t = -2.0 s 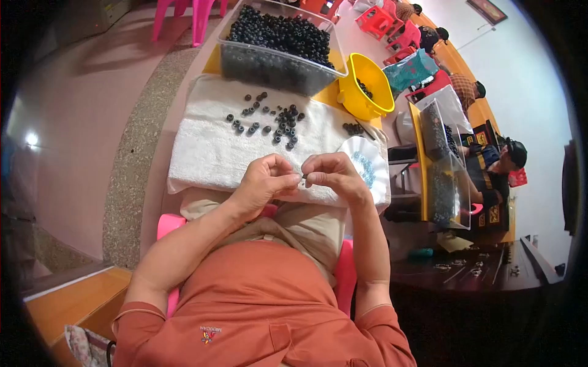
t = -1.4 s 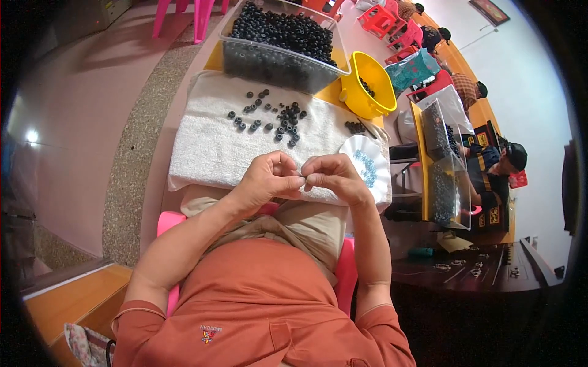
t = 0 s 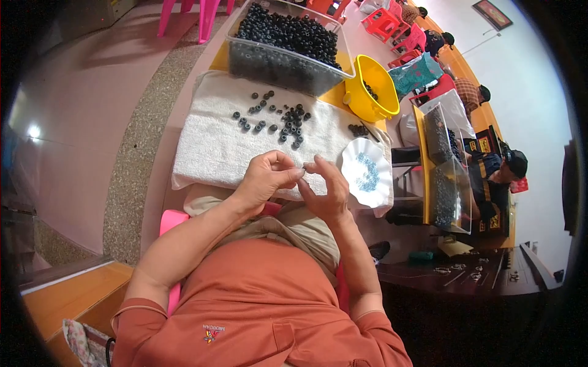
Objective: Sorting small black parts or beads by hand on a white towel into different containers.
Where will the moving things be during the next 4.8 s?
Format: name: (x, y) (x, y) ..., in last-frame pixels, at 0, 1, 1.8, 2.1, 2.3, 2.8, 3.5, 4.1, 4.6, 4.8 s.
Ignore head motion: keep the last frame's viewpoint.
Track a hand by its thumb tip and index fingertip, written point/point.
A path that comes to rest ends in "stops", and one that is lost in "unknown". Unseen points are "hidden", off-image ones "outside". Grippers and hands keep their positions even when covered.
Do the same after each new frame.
black ring-shaped bead: (302, 171) (303, 176) (408, 120) hidden hidden hidden hidden hidden hidden hidden
black ring-shaped bead: (297, 133) (297, 133) (297, 133) (297, 133) (297, 133) (300, 133) (304, 133) (296, 147) (296, 161) (298, 163)
left hand: (299, 171)/(293, 167) (297, 175)/(292, 170) (296, 172)/(291, 170) (296, 172)/(290, 171) (295, 171)/(290, 170) (296, 173)/(290, 173) (297, 173)/(291, 172) (287, 158)/(286, 157) (290, 160)/(292, 160) (290, 161)/(293, 161)
right hand: (301, 178)/(318, 155) (300, 184)/(308, 171) (403, 119)/(410, 113) (395, 97)/(403, 90) (374, 109)/(378, 104) (300, 149)/(303, 137) (299, 139)/(305, 131) (300, 153)/(300, 140) (296, 170)/(297, 160) (296, 172)/(297, 163)

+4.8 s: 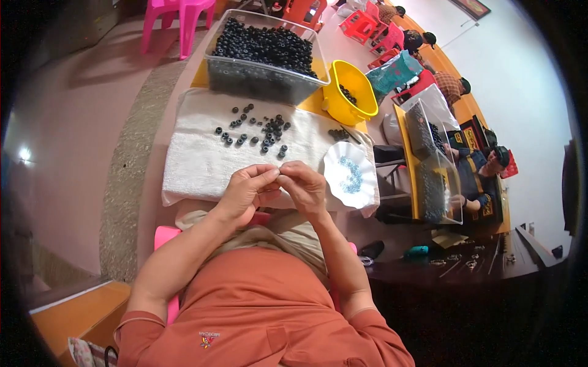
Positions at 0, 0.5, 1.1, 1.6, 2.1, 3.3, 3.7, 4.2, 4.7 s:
black ring-shaped bead: (279, 172) (279, 174) (280, 177) (281, 178) (282, 178) (284, 183) (285, 184) (286, 184) hidden
left hand: (273, 171)/(275, 170) (273, 174)/(274, 174) (272, 172)/(272, 173) (273, 172)/(274, 176) (276, 177)/(274, 176) (277, 179)/(273, 179) (279, 180)/(275, 179) (280, 182)/(277, 181) (281, 184)/(279, 182)
right hand: (279, 180)/(279, 172) (276, 184)/(277, 174) (273, 185)/(277, 173) (275, 185)/(278, 176) (276, 188)/(280, 181) (342, 165)/(341, 166) (343, 166)/(341, 163) (344, 165)/(344, 160) (347, 165)/(346, 161)

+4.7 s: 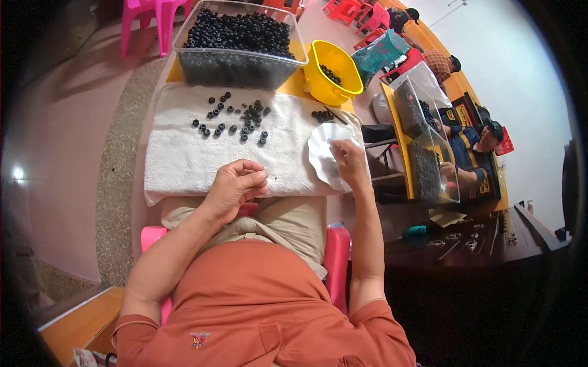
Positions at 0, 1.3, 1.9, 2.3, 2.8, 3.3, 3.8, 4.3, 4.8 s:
small black cap: hidden hidden hidden hidden hidden (265, 119) (280, 134) (284, 142) (270, 161)
right hand: (334, 148)/(333, 143) (276, 172)/(274, 176) (276, 173)/(273, 179) (274, 176)/(267, 167) (270, 131)/(272, 124) (264, 125)/(266, 116) (282, 130)/(279, 124) (285, 133)/(281, 133) (277, 156)/(272, 156)

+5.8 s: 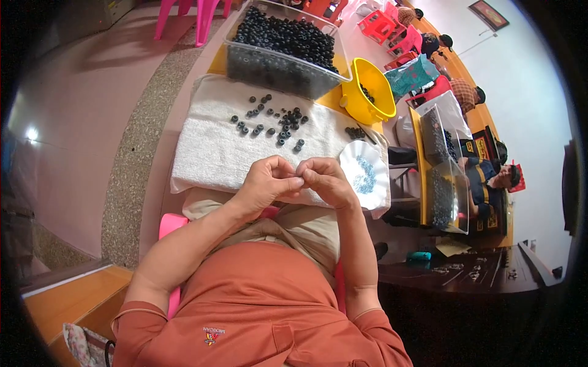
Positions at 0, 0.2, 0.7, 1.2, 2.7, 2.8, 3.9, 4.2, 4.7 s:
black ring-shaped bead: (300, 142) (300, 142) (300, 142) (300, 142) (300, 142) (300, 142) (300, 142) (300, 142) (299, 160)
left hand: (299, 181)/(293, 174) (296, 175)/(289, 170) (292, 168)/(287, 164) stops
right hand: (306, 170)/(299, 175) (302, 166)/(295, 169) (296, 178)/(292, 163) (290, 178)/(291, 162) (289, 176)/(297, 155) (289, 177)/(296, 156) (350, 127)/(350, 120) (310, 149)/(303, 137) (301, 168)/(303, 157)

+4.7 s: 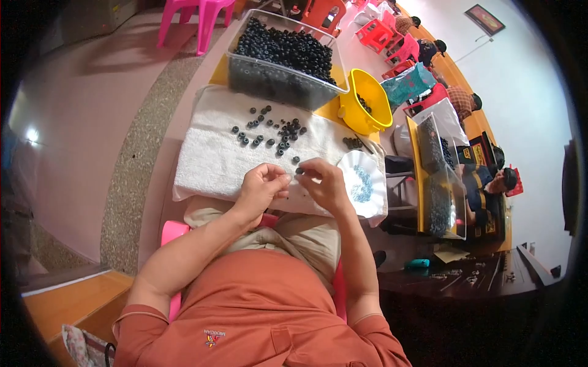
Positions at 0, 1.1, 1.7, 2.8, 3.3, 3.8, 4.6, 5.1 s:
black ring-shaped bead: (300, 171) (302, 184) (306, 178) (297, 188) (296, 186) hidden hidden hidden
left hand: (290, 177)/(286, 176) (295, 179)/(296, 181) (288, 180)/(287, 177) (296, 191)/(294, 184) (292, 186)/(288, 181) (296, 190)/(294, 187) stops
right hand: (301, 178)/(302, 167) (298, 191)/(299, 182) (303, 185)/(306, 176) (292, 198)/(297, 188) (292, 195)/(296, 185) (363, 185)/(362, 180) (359, 186)/(357, 184) (361, 178)/(359, 175)

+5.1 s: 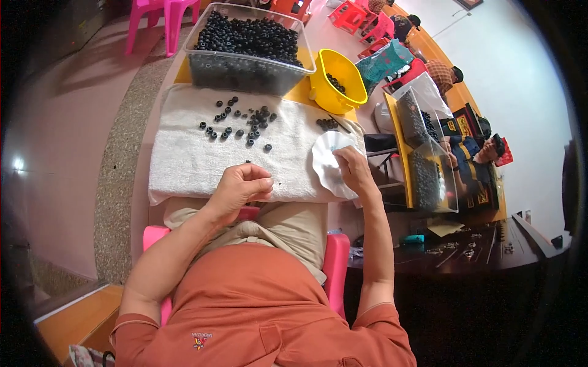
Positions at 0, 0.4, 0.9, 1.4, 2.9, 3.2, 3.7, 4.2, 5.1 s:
black ring-shaped bead: hidden (277, 184) (282, 188) hidden hidden hidden hidden hidden (265, 169)
small black cap: (248, 162) (248, 162) (248, 162) (248, 162) hidden hidden hidden hidden (263, 165)
left hand: (269, 181)/(269, 178) (274, 187)/(274, 181) (281, 196)/(277, 189) (277, 185)/(272, 182) (238, 144)/(234, 143) (237, 143)/(232, 143) (237, 143)/(234, 143) (239, 145)/(234, 145) (265, 173)/(258, 166)
right hand: (338, 159)/(336, 156) (313, 173)/(309, 174) (287, 190)/(286, 195) (283, 193)/(279, 184) (253, 170)/(249, 166) (252, 169)/(249, 166) (251, 170)/(248, 166) (254, 168)/(251, 162) (270, 167)/(267, 163)

